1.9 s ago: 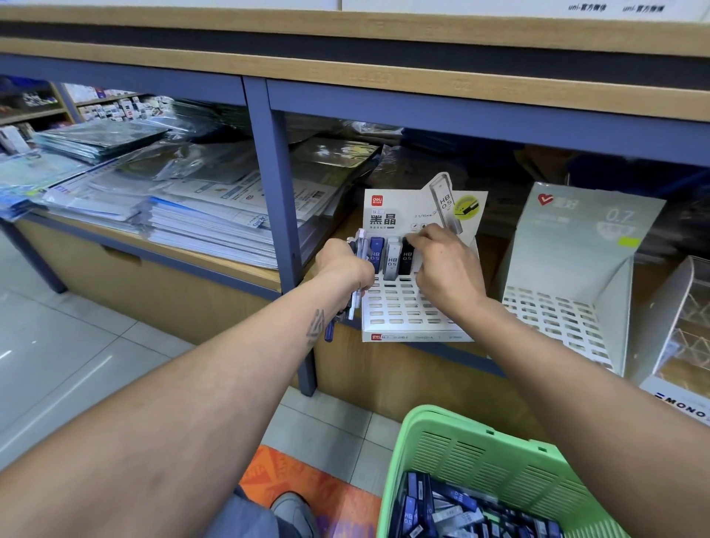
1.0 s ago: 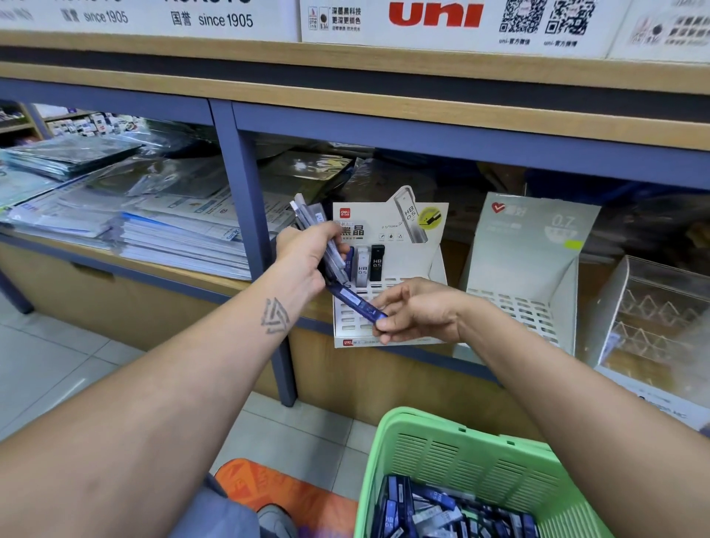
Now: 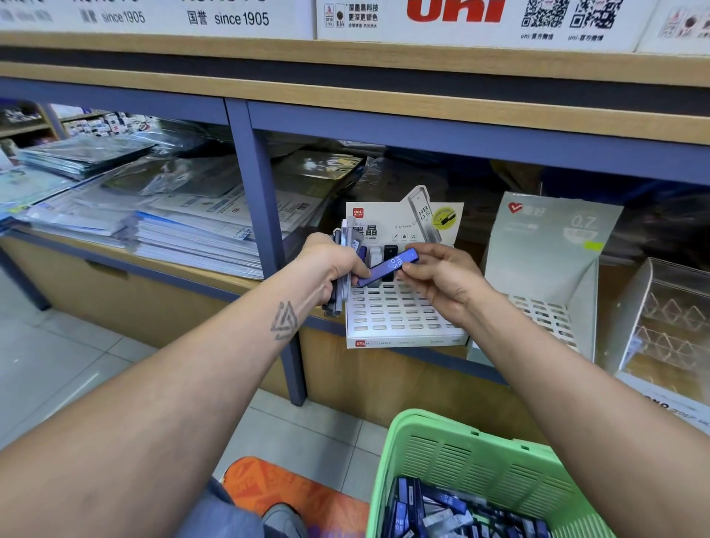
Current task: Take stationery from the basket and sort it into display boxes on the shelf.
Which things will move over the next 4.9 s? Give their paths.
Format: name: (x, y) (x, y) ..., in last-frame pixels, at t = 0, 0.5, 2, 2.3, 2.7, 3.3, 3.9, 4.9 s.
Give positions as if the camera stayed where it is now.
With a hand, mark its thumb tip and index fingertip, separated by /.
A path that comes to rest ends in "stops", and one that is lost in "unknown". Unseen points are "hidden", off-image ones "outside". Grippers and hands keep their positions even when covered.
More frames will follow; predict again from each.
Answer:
bunch of pencil lead cases: (339, 270) (320, 270) (373, 288) (428, 297) (439, 295) (360, 280) (343, 271) (329, 279)
blue lead case: (387, 267) (381, 262) hidden (359, 261) stops
silver lead case: hidden hidden hidden (440, 263) (471, 280) (404, 275) (389, 287) (374, 271)
left hand: (369, 278)/(356, 258) (341, 279)/(332, 259) (421, 286)/(409, 280) (462, 300)/(464, 298) (473, 279)/(482, 289) (397, 279)/(396, 281) (374, 270)/(371, 266) (356, 275)/(357, 276)
right hand: (403, 273)/(405, 253) (390, 250)/(386, 238) (395, 244)/(395, 252) (453, 272)/(451, 264) (487, 262)/(483, 248) (424, 265)/(424, 251) (384, 293)/(374, 273) (382, 259)/(377, 248)

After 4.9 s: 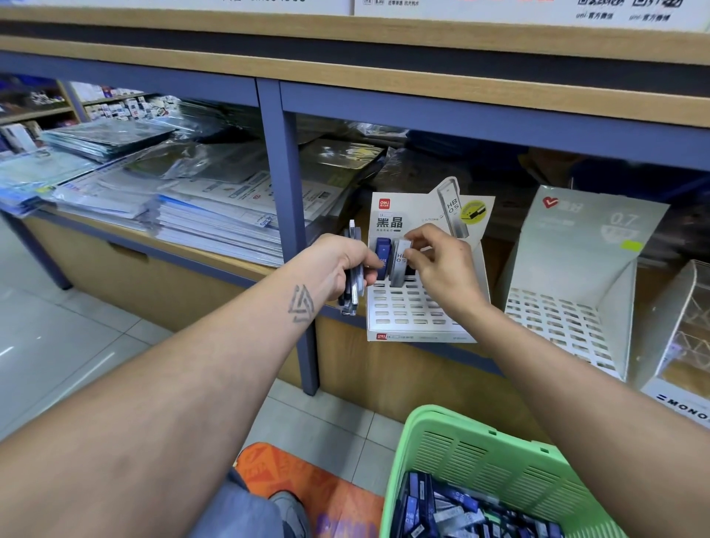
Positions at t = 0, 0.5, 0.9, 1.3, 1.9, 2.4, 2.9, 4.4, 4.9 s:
bunch of pencil lead cases: (352, 270) (359, 278) (370, 284) (368, 283) (351, 264) (351, 254) (343, 263) (374, 275) (371, 279)
silver lead case: hidden hidden hidden (388, 275) (395, 253) (400, 283) (414, 271) hidden hidden
left hand: (380, 266)/(380, 268) (400, 270)/(387, 272) (410, 285)/(408, 279) (423, 269)/(410, 271) (392, 237)/(389, 249) (389, 259)/(384, 251) (375, 263)/(371, 262) (414, 278)/(418, 272) (406, 279)/(410, 282)
right hand: (408, 251)/(403, 239) (411, 251)/(400, 240) (390, 243)/(395, 246) (407, 255)/(401, 245) (424, 258)/(424, 243) (400, 282)/(398, 263) (420, 249)/(421, 237) (406, 252)/(402, 259) (442, 247)/(437, 240)

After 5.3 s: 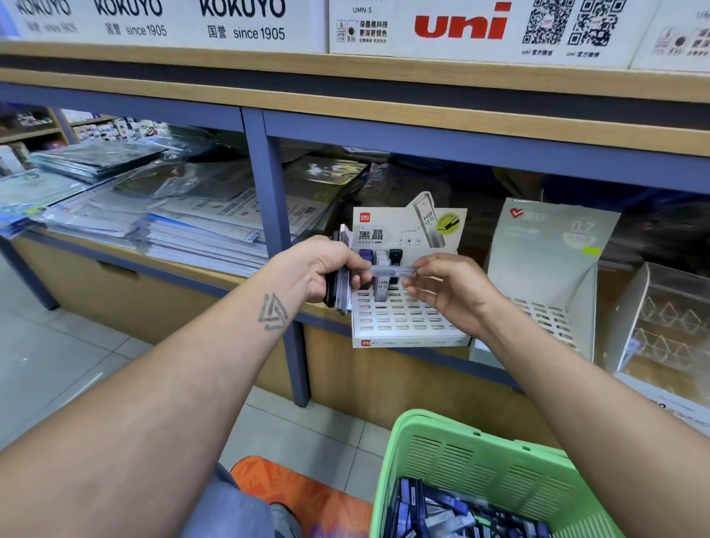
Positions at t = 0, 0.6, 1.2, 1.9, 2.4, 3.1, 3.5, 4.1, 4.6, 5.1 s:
bunch of pencil lead cases: (338, 274) (336, 276) (348, 282) (362, 282) (353, 279) (467, 269) (531, 287) (599, 304) (587, 322) (588, 324)
silver lead case: (390, 272) (399, 279) (382, 286) stops
slim clear MONO lead case: hidden hidden hidden (389, 269) (391, 268) (520, 289) (600, 305) (670, 318) (678, 355) (660, 367)
left hand: (367, 272)/(371, 267) (376, 265)/(371, 268) (373, 257)/(374, 269) (393, 246)/(395, 267) (384, 255)/(385, 262) (509, 280)/(495, 258) (575, 292)/(560, 275) (653, 306)/(630, 293) (635, 324)/(617, 308) (636, 328)/(619, 313)
right hand: (417, 274)/(414, 270) (398, 275)/(397, 244) (391, 273)/(382, 262) (394, 249)/(386, 237) (403, 270)/(405, 259) (524, 310)/(528, 290) (610, 332)/(612, 313) (678, 344)/(681, 306) (670, 356)/(684, 330) (663, 369)/(666, 351)

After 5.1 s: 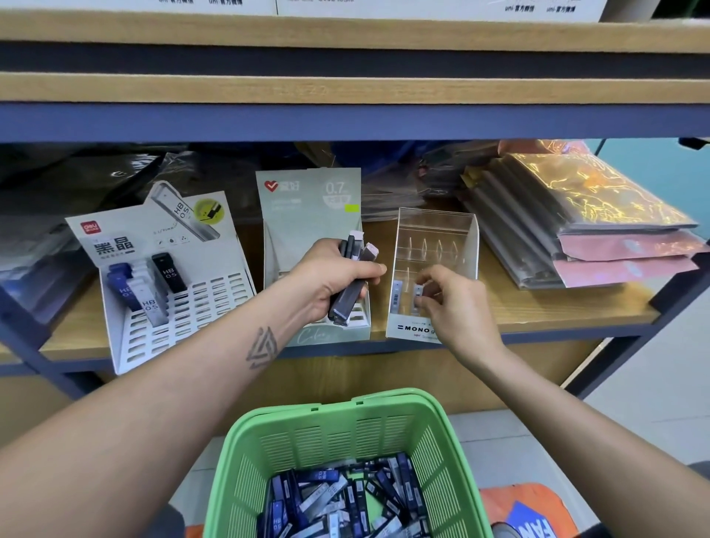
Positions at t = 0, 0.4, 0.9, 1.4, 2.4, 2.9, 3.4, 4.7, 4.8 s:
bunch of pencil lead cases: (351, 280) (349, 283) (347, 286) (288, 292) (260, 262) (257, 263) (253, 263) (225, 285) (226, 284)
gray lead case with white cap: hidden hidden (344, 302) (320, 288) (284, 248) (279, 257) (274, 264) (264, 246) (263, 245)
gray lead case with white cap: hidden hidden hidden hidden hidden hidden (262, 251) (277, 263) (279, 259)
left hand: (383, 272)/(374, 261) (380, 276)/(371, 264) (385, 257)/(376, 272) (329, 267)/(321, 279) (263, 281)/(261, 278) (262, 286)/(260, 280) (270, 286)/(260, 277) (267, 278)/(269, 276) (263, 274)/(264, 276)
right hand: (420, 299)/(418, 283) (416, 296)/(417, 281) (392, 257)/(386, 250) (354, 256)/(351, 254) (293, 223)/(296, 218) (286, 227)/(286, 227) (281, 235)/(274, 232) (292, 230)/(290, 216) (295, 221)/(291, 208)

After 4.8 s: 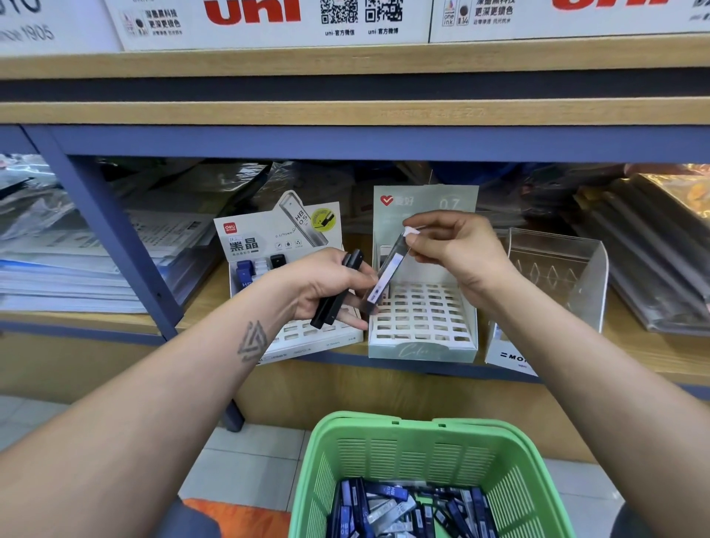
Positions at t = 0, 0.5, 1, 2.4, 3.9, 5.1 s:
bunch of pencil lead cases: (336, 289) (359, 272) (360, 272) (360, 272) hidden hidden
black lead case: hidden hidden hidden hidden (397, 289) (312, 286)
black lead case: hidden hidden hidden hidden (337, 319) (225, 241)
left hand: (371, 285)/(371, 286) (369, 301)/(360, 295) (368, 301)/(357, 286) (370, 303)/(363, 297) (380, 303)/(385, 314) (233, 256)/(237, 261)
right hand: (409, 236)/(407, 223) (396, 249)/(396, 240) (394, 254)/(387, 248) (396, 253)/(384, 247) (413, 265)/(412, 258) (319, 265)/(318, 256)

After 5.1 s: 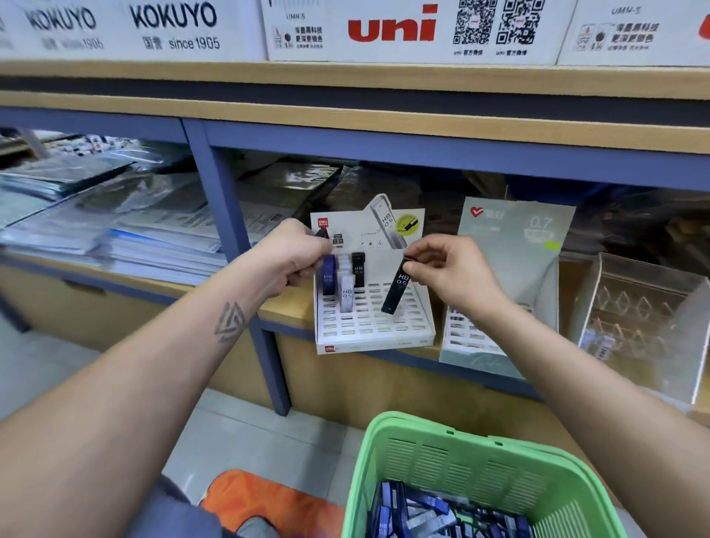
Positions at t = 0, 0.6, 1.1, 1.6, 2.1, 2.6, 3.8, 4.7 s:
black lead case: (397, 285) (360, 273) (359, 274) (358, 277) (358, 277) (358, 277) (358, 277) hidden
black lead case: (322, 235) (311, 256) (312, 261) (338, 263) (380, 263) (360, 278) (358, 277) hidden
left hand: (327, 249)/(330, 254) (319, 279)/(308, 270) (315, 276)/(308, 274) (351, 268)/(359, 274) (342, 257)/(348, 255) (350, 269)/(355, 269) (431, 465)/(437, 469) outside/(384, 488)
right hand: (406, 266)/(406, 258) (364, 258)/(362, 251) (372, 255)/(361, 248) (363, 247)/(359, 235) (384, 243)/(380, 235) (366, 260)/(362, 252) (475, 509)/(457, 512) outside/(519, 517)

